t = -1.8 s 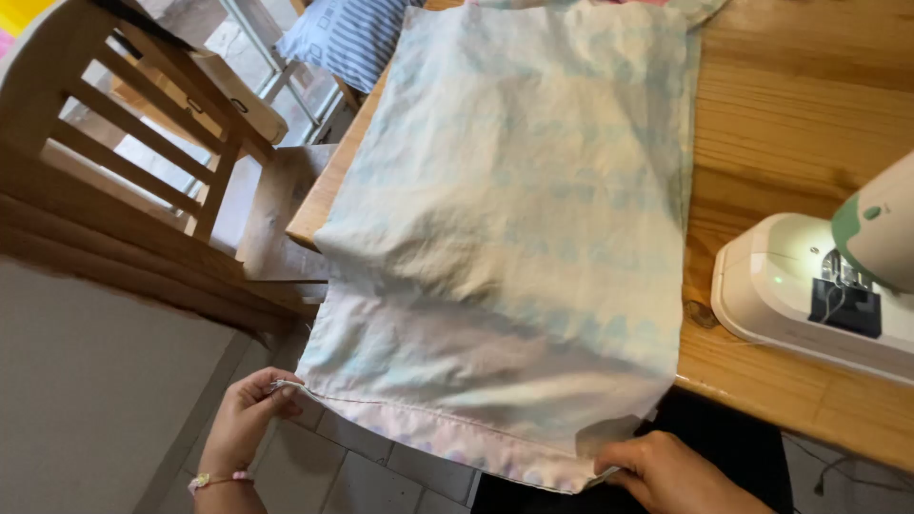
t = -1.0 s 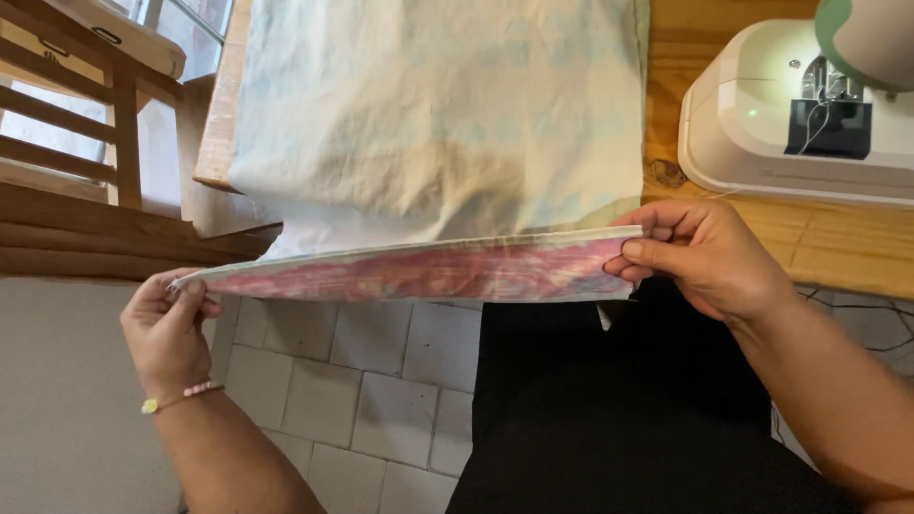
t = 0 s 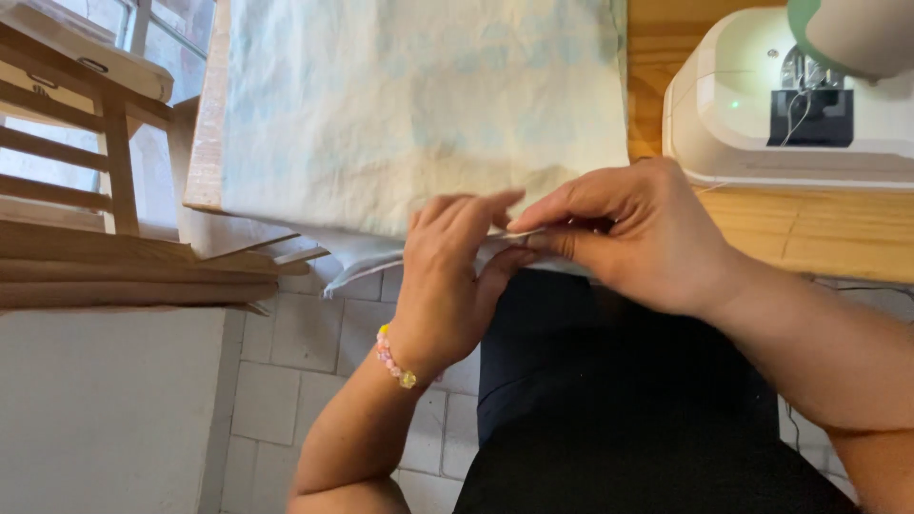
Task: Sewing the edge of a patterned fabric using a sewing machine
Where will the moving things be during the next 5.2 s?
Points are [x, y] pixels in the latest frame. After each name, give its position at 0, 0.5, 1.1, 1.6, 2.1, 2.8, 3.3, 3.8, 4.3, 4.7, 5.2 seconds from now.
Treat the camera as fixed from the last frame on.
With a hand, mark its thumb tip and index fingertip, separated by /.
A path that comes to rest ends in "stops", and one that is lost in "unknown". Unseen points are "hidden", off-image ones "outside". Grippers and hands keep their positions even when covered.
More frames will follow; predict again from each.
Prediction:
pink, cream and blue patterned fabric with hemmed edge: [421, 128] [400, 142] [229, 166] [276, 385] [678, 234] [626, 238] [649, 269] [661, 282] [642, 267] [669, 253] [685, 254]
left hand: [525, 249]/[521, 200] [330, 394]/[280, 367] outside outside outside [717, 14]/[716, 34] [763, 111]/[755, 95] [799, 140]/[809, 150] [813, 102]/[816, 101] [826, 87]/[818, 74] [854, 161]/[843, 88]
right hand: [523, 246]/[514, 227] [531, 191]/[503, 167] [471, 20]/[481, 18] outside/[661, 512] [871, 323]/[840, 291] [720, 134]/[632, 151] [698, 269]/[682, 280] [720, 250]/[713, 256] [733, 255]/[721, 259] [749, 238]/[730, 235] [770, 245]/[742, 244]

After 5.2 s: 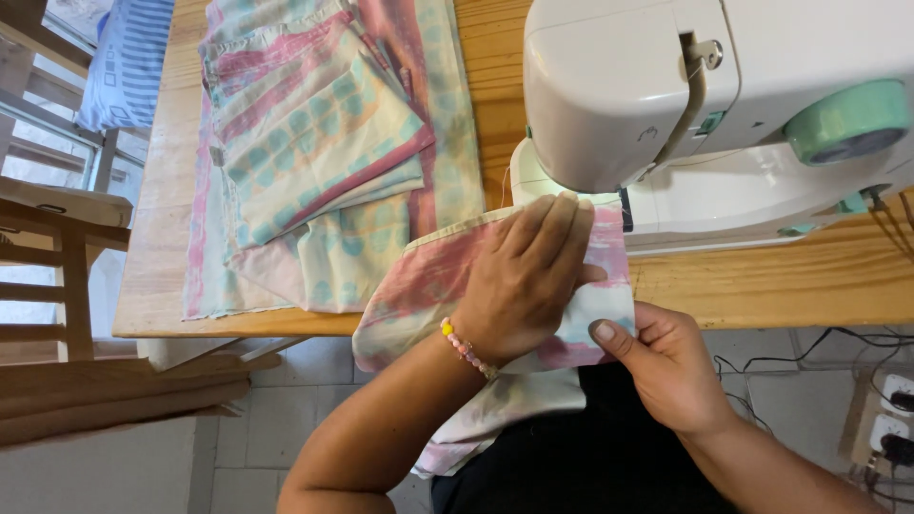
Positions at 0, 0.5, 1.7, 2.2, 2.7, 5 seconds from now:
pink, cream and blue patterned fabric with hemmed edge: [514, 350] [502, 350] [498, 352] [494, 345] stops
left hand: [604, 267]/[587, 208] [602, 295]/[602, 206] [600, 308]/[606, 205] [580, 291]/[574, 205] [571, 290]/[566, 207] [585, 238]/[603, 208]
right hand: [596, 328]/[579, 327] [655, 286]/[647, 261] [700, 203]/[707, 210] [593, 297]/[619, 325] [599, 303]/[611, 319] [850, 209]/[865, 202]

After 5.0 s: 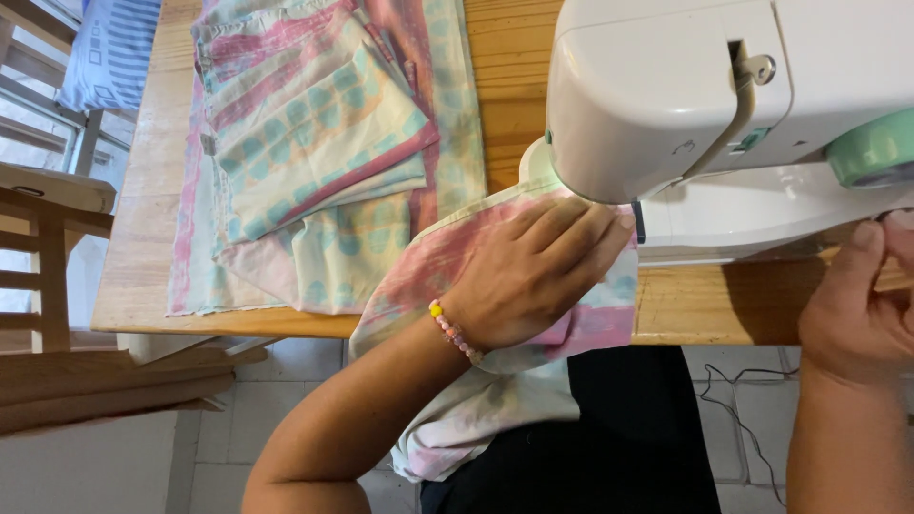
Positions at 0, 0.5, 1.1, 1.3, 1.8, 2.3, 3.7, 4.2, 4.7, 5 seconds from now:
pink, cream and blue patterned fabric with hemmed edge: [500, 360] [495, 361] [498, 361] [499, 361] [498, 360] [505, 353] [515, 338] [515, 336] stops
left hand: [605, 255]/[626, 225] [602, 255]/[626, 226] [596, 258]/[624, 235] [594, 261]/[625, 240] [592, 265]/[622, 246] [604, 299]/[610, 222] [587, 294]/[600, 206] [587, 286]/[598, 202] [588, 298]/[592, 201] [585, 298]/[591, 195]
right hand: [874, 235]/[889, 228] [874, 235]/[885, 227] [873, 234]/[885, 225] [874, 234]/[887, 225] [875, 232]/[886, 222] [847, 294]/[831, 276] [594, 364]/[571, 360] [593, 362]/[570, 355] [589, 369]/[566, 357] [590, 371]/[565, 362]

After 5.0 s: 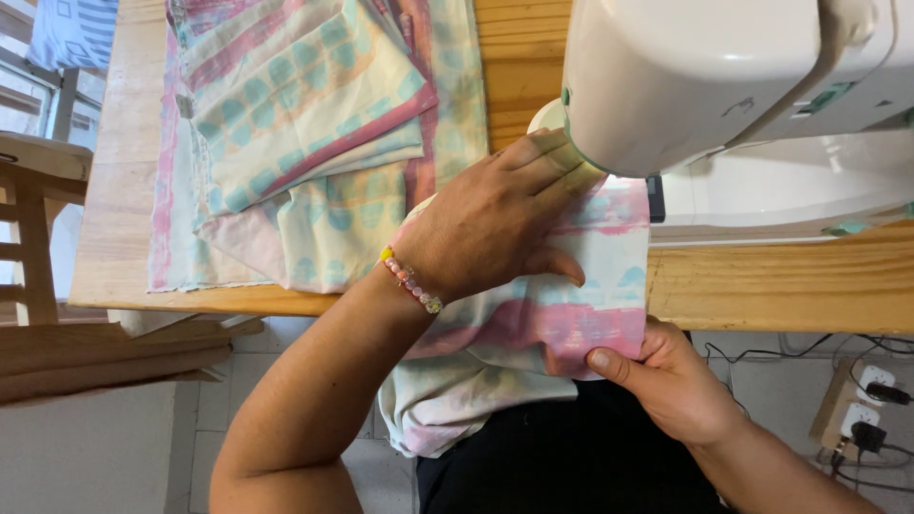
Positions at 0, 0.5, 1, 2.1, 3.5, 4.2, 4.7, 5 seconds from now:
pink, cream and blue patterned fabric with hemmed edge: [507, 317] [509, 322] [510, 319] [510, 310] [513, 312] [514, 303] [514, 298] [514, 293]
left hand: [588, 284]/[600, 171] [590, 317]/[605, 180] [588, 315]/[601, 181] [582, 304]/[602, 171] [578, 327]/[603, 186] [581, 309]/[600, 178] [581, 299]/[599, 175] [580, 294]/[599, 173]
right hand: [589, 360]/[563, 349] [582, 362]/[560, 353] [579, 373]/[558, 360] [581, 376]/[563, 358] [584, 377]/[569, 360] [580, 384]/[569, 374] stops

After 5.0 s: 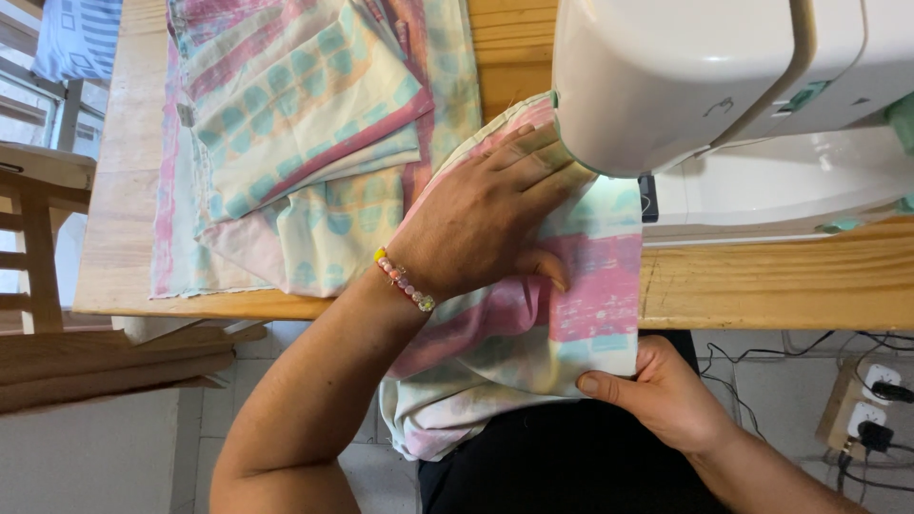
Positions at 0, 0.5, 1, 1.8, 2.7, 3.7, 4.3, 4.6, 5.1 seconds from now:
pink, cream and blue patterned fabric with hemmed edge: [511, 293] [512, 288] [515, 293] [513, 295] [514, 295] [526, 276] [422, 272] [406, 270] [407, 272]
left hand: [576, 292]/[593, 172] [582, 290]/[587, 175] [579, 336]/[602, 194] [581, 323]/[603, 198] [567, 314]/[609, 190] [415, 361]/[434, 339] [179, 184]/[79, 154] [599, 352]/[614, 224] [601, 349]/[610, 212]
right hand: [581, 383]/[567, 369] [582, 384]/[567, 365] [580, 387]/[563, 364] [579, 389]/[564, 368] [579, 391]/[563, 369] [601, 387]/[593, 362] [565, 381]/[553, 350] [559, 414]/[548, 396] [569, 438]/[550, 407]

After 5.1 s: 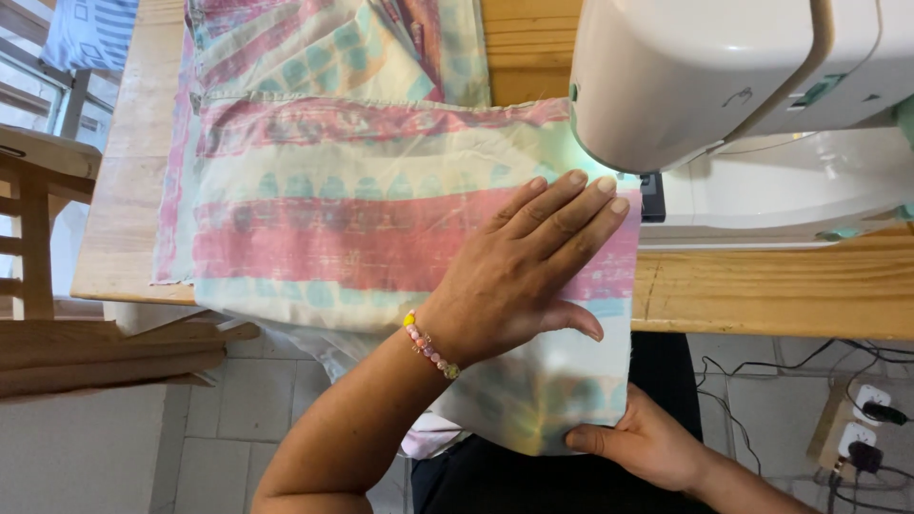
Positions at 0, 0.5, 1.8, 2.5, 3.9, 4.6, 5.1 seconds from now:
left hand: [607, 344]/[620, 207] [607, 341]/[621, 202] [595, 320]/[628, 192] [605, 339]/[621, 206] [603, 327]/[628, 197] [610, 343]/[631, 207] [605, 334]/[633, 199]
right hand: [568, 437]/[550, 406] [569, 431]/[547, 400] [588, 395]/[569, 384] [587, 398]/[566, 396] [586, 404]/[564, 394] [583, 411]/[570, 410] [583, 412]/[568, 406]

